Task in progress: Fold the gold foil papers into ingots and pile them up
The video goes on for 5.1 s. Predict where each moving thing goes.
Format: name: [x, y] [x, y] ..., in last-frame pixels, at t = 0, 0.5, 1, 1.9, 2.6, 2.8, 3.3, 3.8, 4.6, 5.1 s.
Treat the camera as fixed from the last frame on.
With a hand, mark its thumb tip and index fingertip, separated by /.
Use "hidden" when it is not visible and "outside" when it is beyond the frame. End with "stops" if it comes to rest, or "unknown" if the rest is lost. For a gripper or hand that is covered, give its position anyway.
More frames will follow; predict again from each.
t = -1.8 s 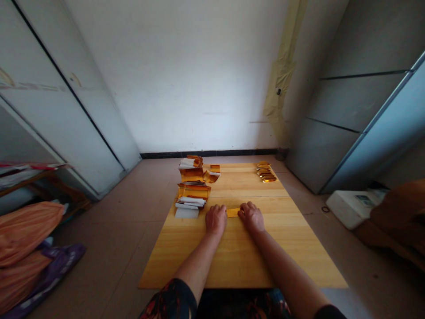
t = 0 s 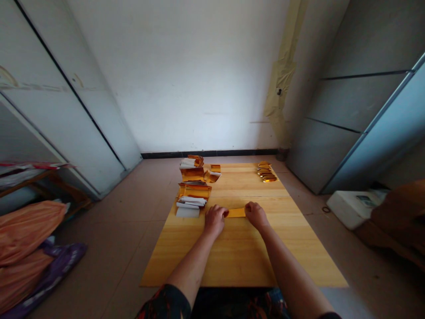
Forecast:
right hand: [248, 208]/[245, 208] [244, 217]/[241, 209] [244, 215]/[241, 209] [244, 216]/[241, 212] [245, 216]/[242, 210] [244, 215]/[242, 212] [245, 217]/[242, 218] [247, 220]/[245, 222] [243, 215]/[241, 217] [243, 210]/[241, 213]

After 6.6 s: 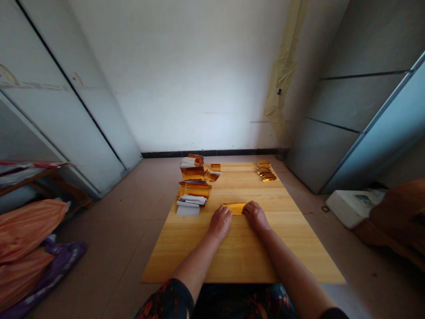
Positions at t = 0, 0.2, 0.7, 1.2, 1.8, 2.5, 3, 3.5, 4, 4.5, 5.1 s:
left hand: [227, 216]/[231, 219] [227, 219]/[231, 219] [226, 219]/[231, 217] [225, 221]/[230, 218] [225, 221]/[230, 217] [227, 213]/[224, 213] [222, 213]/[225, 212] [223, 215]/[226, 213] [226, 216]/[225, 218] [225, 216]/[223, 211] [223, 218]/[228, 215]
right hand: [245, 210]/[243, 213] [243, 210]/[241, 211] [235, 212]/[239, 211] [238, 214]/[239, 210] [254, 209]/[252, 209] [236, 212]/[232, 212] [244, 213]/[240, 212] [244, 213]/[239, 213] [244, 213]/[244, 215] [247, 212]/[244, 211] [247, 217]/[241, 216]

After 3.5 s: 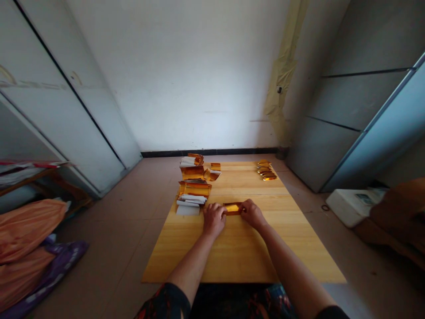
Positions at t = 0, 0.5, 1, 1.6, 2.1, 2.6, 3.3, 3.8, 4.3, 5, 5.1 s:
gold foil paper sheet: [232, 208] [233, 212] [234, 212] [234, 213] [234, 216] [235, 217] [236, 217] [237, 218] stops
left hand: [223, 215]/[226, 212] [226, 215]/[225, 217] [225, 215]/[223, 210] [223, 217]/[228, 215] [222, 221]/[229, 220] [228, 220]/[228, 222] [233, 223]/[235, 224] stops
right hand: [244, 213]/[240, 213] [244, 213]/[244, 215] [247, 211]/[244, 210] [247, 216]/[241, 215] [248, 222]/[242, 220] [243, 229]/[241, 218] [244, 214]/[240, 203] [243, 213]/[241, 207] [241, 214]/[237, 209] [234, 222]/[233, 217] [234, 222]/[232, 217]

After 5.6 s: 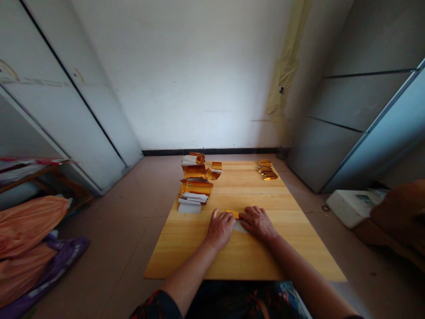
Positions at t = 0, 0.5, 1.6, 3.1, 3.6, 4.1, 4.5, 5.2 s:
right hand: [242, 222]/[239, 217] [247, 228]/[242, 220] [245, 225]/[243, 226] [245, 223]/[243, 223] [248, 222]/[243, 222] [247, 221]/[242, 221] stops

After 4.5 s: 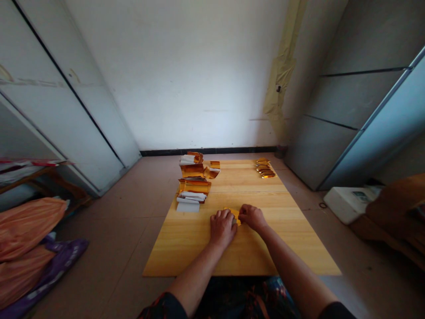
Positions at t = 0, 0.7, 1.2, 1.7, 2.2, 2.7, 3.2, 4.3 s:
left hand: [235, 225]/[234, 220] [235, 225]/[234, 219] [234, 227]/[235, 219] [227, 219]/[234, 213] [226, 217]/[233, 209] [234, 231]/[236, 228] [230, 229]/[235, 225] [229, 229]/[236, 226]
right hand: [241, 218]/[241, 216] [247, 221]/[241, 217] [247, 219]/[241, 216] [240, 224]/[240, 226] [239, 225]/[236, 224] [239, 226]/[235, 224] [238, 227]/[235, 225] [237, 222]/[233, 219]

